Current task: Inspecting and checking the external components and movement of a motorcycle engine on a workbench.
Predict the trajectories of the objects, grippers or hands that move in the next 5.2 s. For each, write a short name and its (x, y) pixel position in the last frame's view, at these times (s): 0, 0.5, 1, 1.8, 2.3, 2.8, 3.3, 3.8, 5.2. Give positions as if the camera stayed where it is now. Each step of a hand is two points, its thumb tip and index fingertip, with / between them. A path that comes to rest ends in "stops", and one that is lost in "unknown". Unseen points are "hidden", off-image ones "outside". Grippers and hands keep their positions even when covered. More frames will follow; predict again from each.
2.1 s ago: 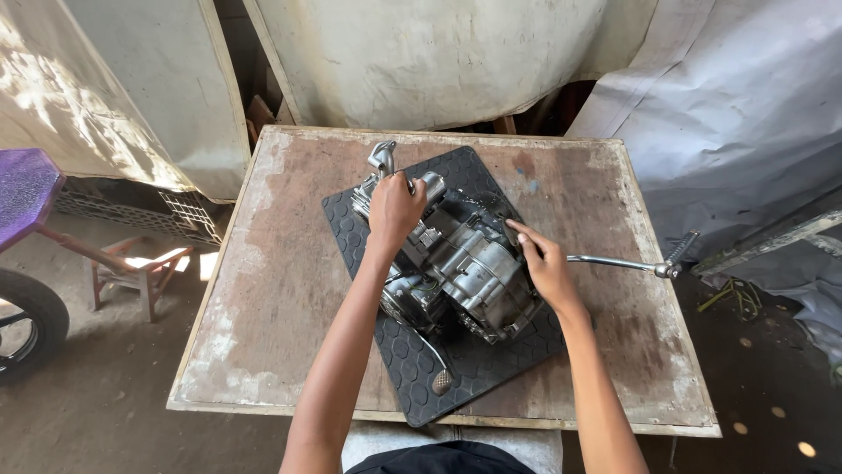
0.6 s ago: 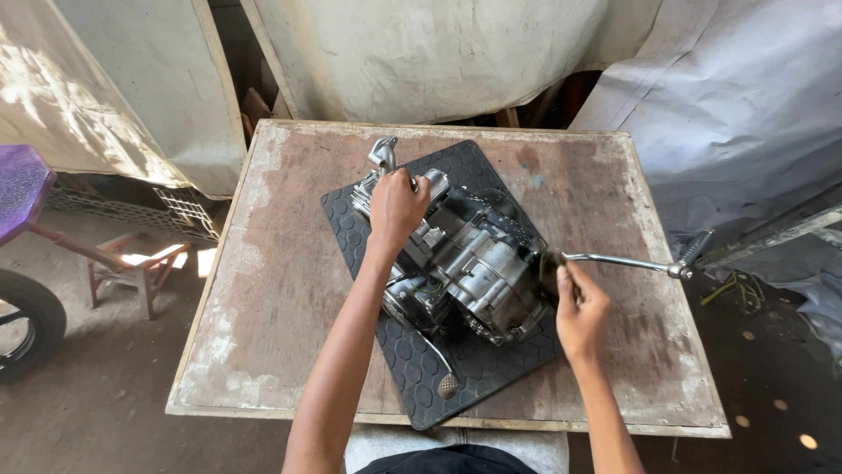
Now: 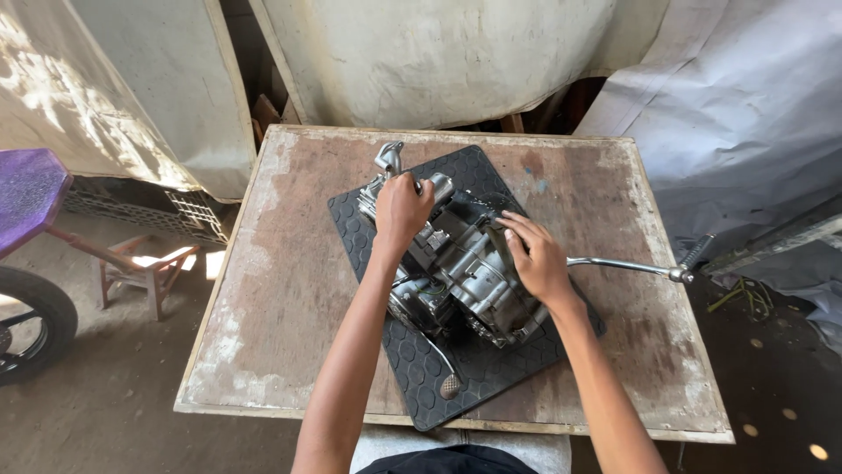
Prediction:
dark olive rag: (507, 250) (539, 273) (496, 214) (544, 289) (498, 222) (545, 221) (569, 208) (504, 246) (514, 246)
right hand: (509, 234)/(495, 221) (549, 272)/(534, 237) (500, 226)/(495, 197) (539, 303)/(554, 269) (491, 232)/(487, 191) (536, 224)/(547, 239) (585, 193)/(586, 182) (491, 258)/(492, 225) (517, 230)/(510, 221)

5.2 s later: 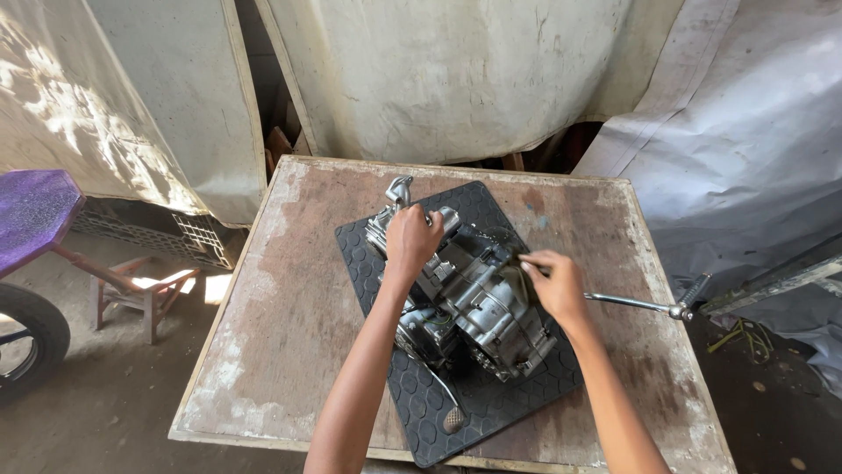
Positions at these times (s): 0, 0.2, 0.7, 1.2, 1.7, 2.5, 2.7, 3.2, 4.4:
dark olive rag: (520, 280) (501, 256) (547, 304) (501, 251) (532, 289) (547, 300) (537, 286) (504, 257) (529, 273)
right hand: (523, 266)/(517, 256) (510, 252)/(502, 243) (551, 288)/(547, 278) (504, 246)/(503, 237) (540, 277)/(537, 268) (558, 291)/(555, 282) (542, 276)/(539, 269) (514, 251)/(508, 247) (535, 267)/(529, 265)

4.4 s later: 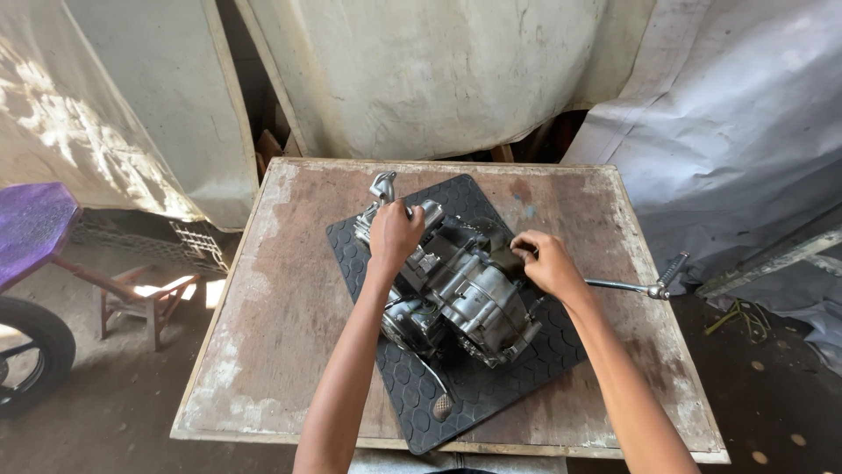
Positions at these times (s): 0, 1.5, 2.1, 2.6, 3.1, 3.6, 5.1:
dark olive rag: (508, 259) (515, 266) (481, 242) (501, 259) (513, 269) (480, 243) (485, 243)
right hand: (514, 253)/(508, 252) (524, 260)/(521, 261) (484, 232)/(484, 234) (507, 244)/(504, 246) (521, 265)/(520, 261) (488, 241)/(489, 237) (492, 235)/(505, 237)

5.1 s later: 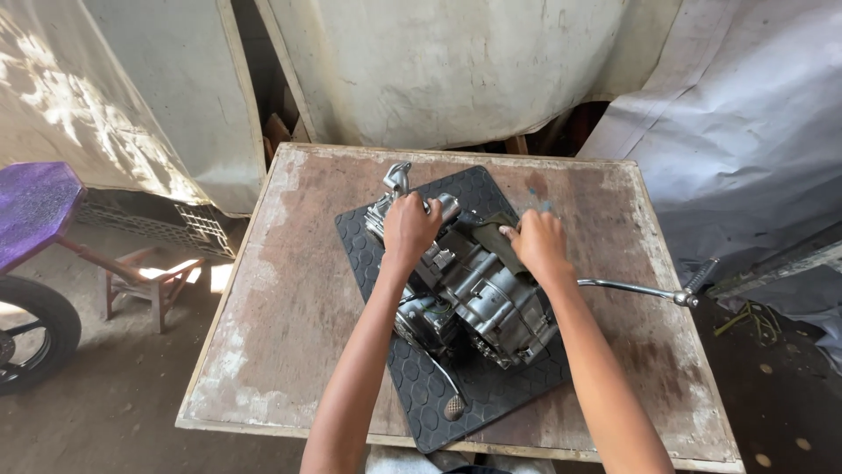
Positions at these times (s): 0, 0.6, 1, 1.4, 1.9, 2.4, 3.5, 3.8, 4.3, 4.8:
dark olive rag: (499, 240) (530, 278) (501, 246) (522, 265) (479, 224) (486, 227) (493, 229) (557, 268) (561, 283) (552, 320)
left hand: (432, 203)/(422, 218) (429, 204)/(420, 217) (431, 203)/(420, 218) (432, 204)/(421, 218) (432, 200)/(420, 213) (427, 220)/(408, 224) (416, 219)/(417, 221) (398, 218)/(398, 222) (408, 215)/(396, 216) (424, 190)/(417, 194)
right hand: (507, 231)/(520, 234) (532, 267)/(536, 262) (498, 238)/(507, 220) (515, 250)/(531, 225) (478, 210)/(484, 213) (487, 209)/(483, 214) (502, 213)/(498, 215) (550, 250)/(562, 256) (561, 264)/(576, 282) (570, 313)/(569, 339)

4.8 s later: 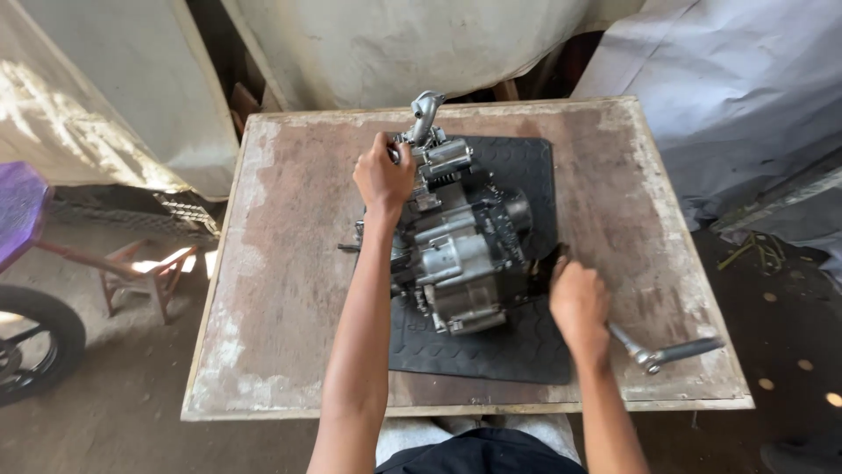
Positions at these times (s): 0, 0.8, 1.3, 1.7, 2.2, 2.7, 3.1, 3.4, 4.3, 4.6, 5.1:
dark olive rag: (546, 270) (501, 173) (491, 196) (492, 192) (488, 186) (495, 195) (490, 193) (490, 190) (487, 188) (494, 191) (496, 204)
left hand: (400, 145)/(393, 150) (394, 145)/(396, 165) (393, 149)/(396, 170) (396, 162)/(396, 178) (391, 164)/(393, 181) (390, 172)/(394, 192) (384, 182)/(393, 188) (387, 183)/(393, 187) (392, 189)/(396, 185) stops
right hand: (564, 261)/(565, 287) (502, 179)/(499, 154) (485, 201)/(492, 182) (497, 213)/(497, 191) (479, 196)/(493, 197) (489, 207)/(501, 194) (478, 205)/(505, 200) (481, 197)/(502, 212) (490, 195)/(500, 201) (489, 202)/(503, 200) (473, 217)/(503, 203)

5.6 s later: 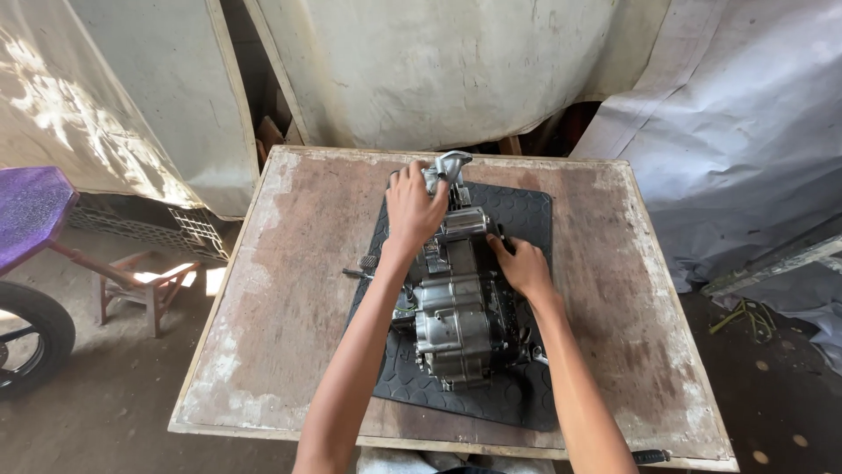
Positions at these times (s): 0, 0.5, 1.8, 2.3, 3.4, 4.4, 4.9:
dark olive rag: (503, 241) (513, 264) (496, 246) (519, 256) (510, 268) (510, 256) hidden
right hand: (491, 237)/(500, 248) (478, 297)/(502, 272) (480, 247)/(504, 257) (474, 285)/(506, 259) (507, 287)/(506, 263) (470, 274)/(480, 250) (484, 231)/(484, 201)

